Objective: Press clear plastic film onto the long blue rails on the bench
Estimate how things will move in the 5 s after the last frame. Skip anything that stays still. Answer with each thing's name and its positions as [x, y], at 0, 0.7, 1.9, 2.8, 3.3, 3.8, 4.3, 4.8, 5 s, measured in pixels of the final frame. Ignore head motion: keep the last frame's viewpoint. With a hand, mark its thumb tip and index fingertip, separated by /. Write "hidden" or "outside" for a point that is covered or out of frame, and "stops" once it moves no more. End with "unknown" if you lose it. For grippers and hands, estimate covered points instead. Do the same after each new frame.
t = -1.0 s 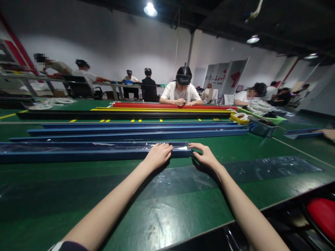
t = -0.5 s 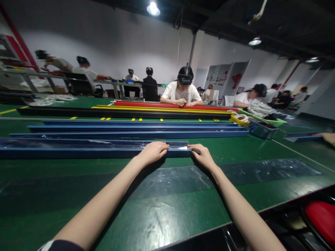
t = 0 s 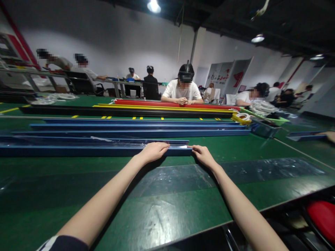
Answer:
long blue rail: [97, 151] [96, 152] [105, 151] [101, 152] stops
left hand: [168, 148]/[171, 147] [168, 148]/[171, 147] [170, 148]/[171, 147] [170, 148]/[170, 149] [170, 148]/[167, 149] [170, 148]/[166, 149] [168, 151]/[162, 149] stops

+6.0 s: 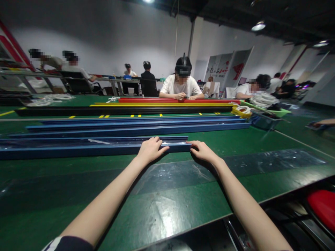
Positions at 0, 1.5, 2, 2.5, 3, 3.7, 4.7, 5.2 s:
long blue rail: [97, 151] [91, 151] [84, 152] [83, 153] [84, 152] [89, 153] [104, 152] [104, 152]
clear plastic film strip: [117, 144] [113, 144] [107, 143] [103, 144] [102, 144] [104, 145] [115, 145] [115, 145]
left hand: [168, 147]/[161, 147] [166, 148]/[160, 147] [161, 149]/[155, 149] [152, 149]/[147, 151] [153, 149]/[147, 150] [156, 150]/[151, 150] [159, 150]/[154, 149] [156, 150]/[150, 151]
right hand: [192, 149]/[186, 144] [188, 148]/[189, 148] [189, 148]/[189, 148] [189, 148]/[189, 148] [175, 152]/[175, 147] [167, 151]/[166, 149] [185, 150]/[182, 146] [185, 150]/[183, 147]

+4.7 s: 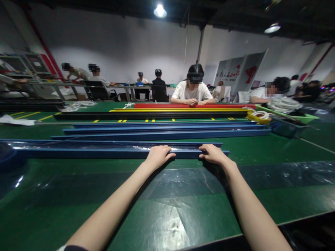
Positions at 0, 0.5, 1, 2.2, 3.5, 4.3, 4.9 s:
left hand: [175, 154]/[170, 154] [172, 154]/[166, 155] [172, 155]/[166, 153] [172, 155]/[164, 153] [172, 155]/[165, 153] stops
right hand: [201, 156]/[197, 151] [201, 156]/[198, 152] [199, 156]/[199, 152] [188, 154]/[190, 152] [187, 155]/[189, 154] [179, 155]/[177, 154] [195, 154]/[195, 152]

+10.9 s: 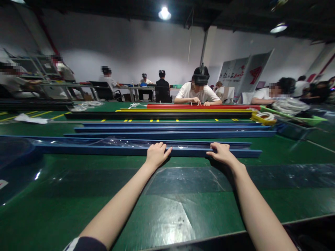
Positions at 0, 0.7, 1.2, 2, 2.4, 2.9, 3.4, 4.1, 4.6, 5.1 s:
long blue rail: [143, 152] [145, 152] [145, 152] [147, 152] [150, 151] [150, 151] [158, 152] [169, 153] stops
clear plastic film strip: [135, 144] [134, 144] [134, 144] [129, 144] [128, 144] [128, 144] [129, 145] [137, 145] stops
left hand: [171, 149]/[165, 151] [174, 151]/[166, 151] [173, 151]/[165, 151] [167, 153]/[160, 151] [168, 153]/[160, 151] [167, 153]/[160, 151] [168, 152]/[163, 147] [174, 156]/[169, 152] stops
right hand: [208, 152]/[212, 152] [212, 152]/[217, 152] [212, 152]/[217, 152] [208, 152]/[209, 151] [184, 152]/[185, 149] [176, 152]/[174, 151] [183, 153]/[181, 152] [198, 155]/[195, 153] stops

